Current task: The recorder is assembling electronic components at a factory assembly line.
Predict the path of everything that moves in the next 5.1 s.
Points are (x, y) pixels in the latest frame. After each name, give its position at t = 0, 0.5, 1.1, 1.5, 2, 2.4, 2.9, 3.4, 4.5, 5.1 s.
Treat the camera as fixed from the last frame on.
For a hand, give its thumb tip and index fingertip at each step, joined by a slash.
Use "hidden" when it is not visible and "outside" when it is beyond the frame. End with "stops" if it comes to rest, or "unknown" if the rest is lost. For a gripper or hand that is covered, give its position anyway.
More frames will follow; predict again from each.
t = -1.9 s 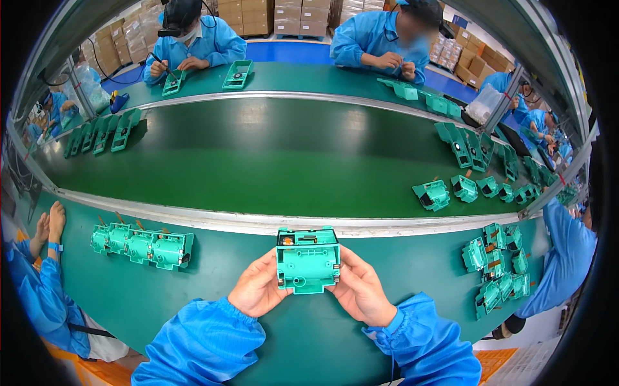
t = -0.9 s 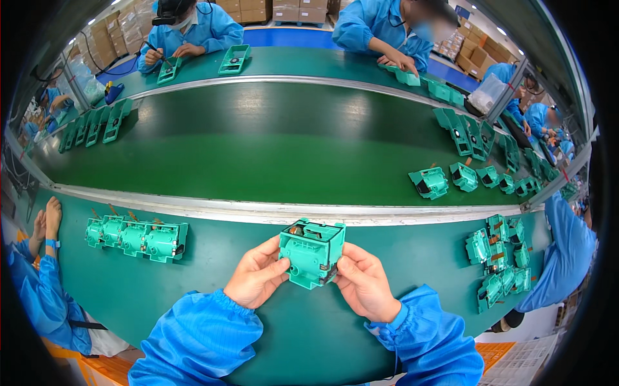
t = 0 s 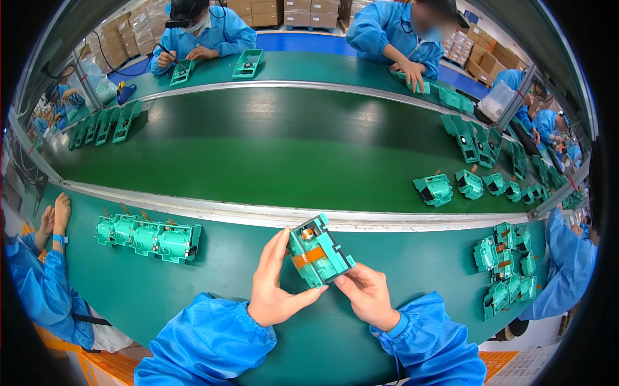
green plastic housing with ribbon cable: (319, 252) (314, 273) (221, 249) (197, 246) stops
green plastic housing with ribbon cable: (434, 189) (434, 189) (434, 189) (428, 189) (344, 249) (325, 251) (327, 253) (316, 249) (308, 269) (225, 247)
left hand: (320, 287)/(289, 229) (266, 255)/(322, 255) (232, 260)/(213, 232) (216, 251)/(182, 210) (326, 277)/(312, 241) (310, 270)/(295, 226) (308, 266)/(300, 228) (326, 286)/(286, 226) (270, 269)/(314, 253) (234, 257)/(209, 219)
right hand: (336, 284)/(335, 258) (318, 311)/(348, 248) (347, 260)/(364, 227) (413, 201)/(447, 178) (329, 274)/(373, 227) (359, 256)/(355, 227) (359, 256)/(342, 238) (339, 276)/(334, 255) (322, 302)/(343, 246) (382, 217)/(398, 193)

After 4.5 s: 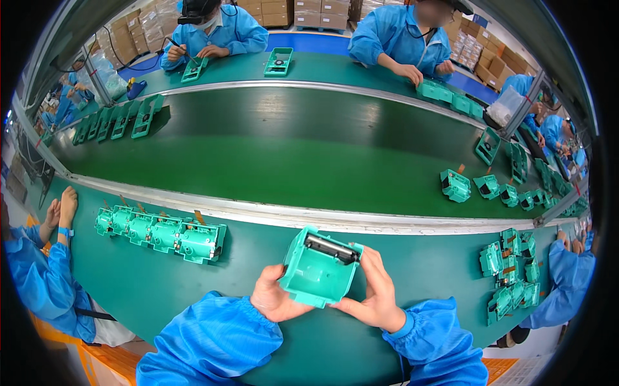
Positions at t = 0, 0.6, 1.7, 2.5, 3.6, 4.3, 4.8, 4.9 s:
green plastic housing with ribbon cable: (320, 268) (235, 243) (210, 236) stops
green plastic housing with ribbon cable: (456, 185) (456, 185) (349, 248) (347, 252) (346, 254) (336, 269) (320, 259) (324, 270)
left hand: (281, 267)/(325, 253) (242, 254)/(219, 215) (328, 276)/(318, 230) (319, 278)/(311, 238) (324, 277)/(321, 237) (333, 294)/(302, 243) (282, 259)/(326, 249) (273, 260)/(331, 257)
right hand: (330, 304)/(355, 247) (394, 220)/(411, 196) (366, 273)/(382, 233) (377, 271)/(377, 238) (366, 275)/(369, 254) (351, 293)/(359, 274) (336, 313)/(365, 253) (330, 318)/(361, 255)

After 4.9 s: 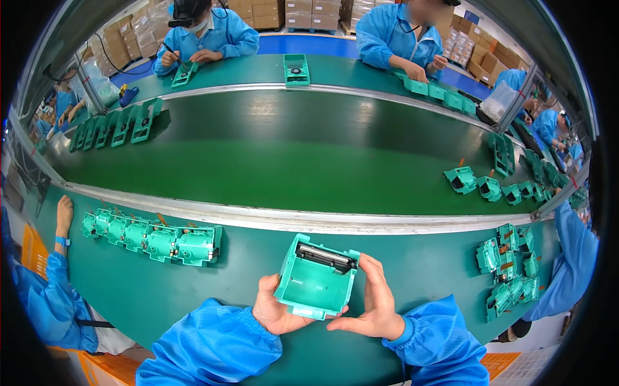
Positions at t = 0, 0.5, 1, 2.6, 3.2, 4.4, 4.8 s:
green plastic housing with ribbon cable: (317, 277) (292, 257) (215, 251) (197, 252) stops
green plastic housing with ribbon cable: (461, 179) (461, 179) (461, 179) (332, 258) (335, 264) (337, 266) (328, 268)
left hand: (265, 268)/(324, 262) (287, 277)/(277, 241) (222, 261)/(216, 218) (311, 289)/(312, 233) (312, 293)/(313, 239) (311, 293)/(312, 238) (325, 300)/(314, 244)
right hand: (327, 325)/(355, 260) (343, 292)/(365, 247) (418, 196)/(440, 179) (366, 273)/(365, 237) (366, 271)/(357, 240) (367, 280)/(358, 243) (340, 313)/(351, 269)

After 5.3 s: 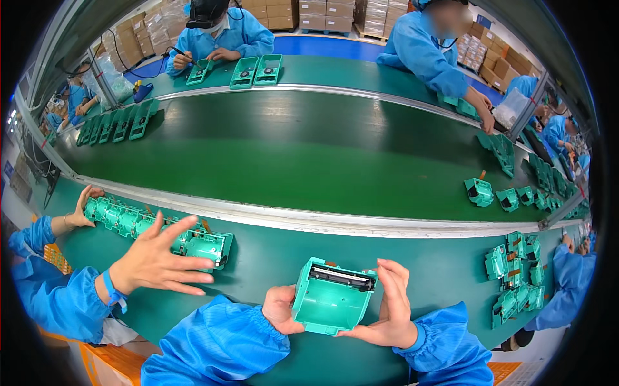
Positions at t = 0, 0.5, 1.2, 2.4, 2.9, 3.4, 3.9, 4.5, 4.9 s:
green plastic housing with ribbon cable: (334, 297) (277, 258) (211, 240) stops
green plastic housing with ribbon cable: (479, 192) (479, 192) (435, 187) (348, 259) (350, 263) stops
left hand: (300, 293)/(335, 283) (287, 272)/(271, 243) (312, 273)/(310, 241) (337, 292)/(319, 241) (338, 298)/(322, 246) (339, 299)/(323, 247) (335, 296)/(324, 248) (335, 293)/(322, 240) (337, 295)/(322, 240)
right hand: (333, 334)/(374, 267) (364, 263)/(384, 229) (428, 200)/(461, 181) (371, 275)/(370, 245) (370, 279)/(370, 247) (370, 277)/(370, 247) (367, 280)/(369, 248) (372, 279)/(376, 255) (368, 281)/(374, 265)

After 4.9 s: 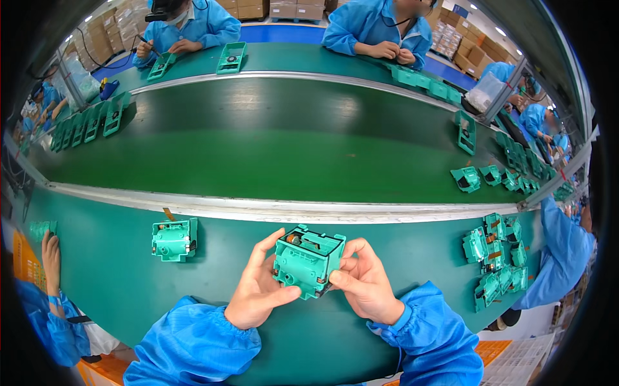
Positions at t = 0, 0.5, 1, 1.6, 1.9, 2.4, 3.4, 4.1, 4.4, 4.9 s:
green plastic housing with ribbon cable: (308, 261) (304, 263) (300, 265) (295, 265) (291, 263) (293, 265) (212, 238) (184, 244) stops
left hand: (302, 291)/(282, 232) (306, 294)/(282, 234) (308, 299)/(273, 240) (305, 294)/(276, 243) (302, 290)/(274, 243) (304, 289)/(276, 245) (238, 240)/(207, 210) (222, 271)/(218, 226) unknown
right hand: (334, 274)/(340, 256) (321, 288)/(331, 267) (333, 282)/(327, 263) (328, 268)/(317, 264) (324, 265)/(312, 260) (322, 264)/(311, 252) (318, 272)/(316, 257) (322, 272)/(318, 264) (321, 272)/(316, 266) (321, 278)/(316, 272)

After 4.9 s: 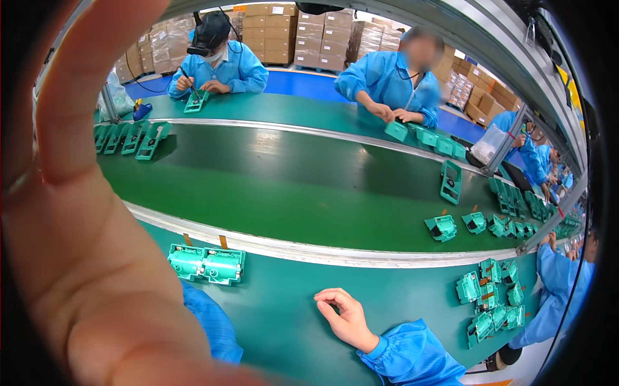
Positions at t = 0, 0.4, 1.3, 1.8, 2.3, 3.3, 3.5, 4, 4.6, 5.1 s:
green plastic housing with ribbon cable: (223, 266) (220, 263) (220, 262) (205, 257) stops
green plastic housing with ribbon cable: (441, 228) (440, 226) (437, 222) (354, 241) (322, 272) (326, 266) (327, 267) (324, 265) (332, 271) (326, 280)
left hand: (190, 300)/(93, 57) (195, 230)/(106, 28) (235, 275)/(248, 261) (321, 293)/(320, 269) (297, 277)/(312, 263) (301, 289)/(304, 262) (301, 290)/(306, 264) (299, 290)/(305, 263) (308, 300)/(308, 267) (298, 286)/(308, 269)
right hand: (321, 304)/(317, 299) (325, 300)/(321, 294) (421, 229)/(452, 212) (346, 263)/(380, 229) (347, 282)/(341, 261) (349, 280)/(347, 257) (349, 279)/(346, 255) (350, 278)/(342, 254) (361, 276)/(346, 261) (345, 284)/(338, 276)

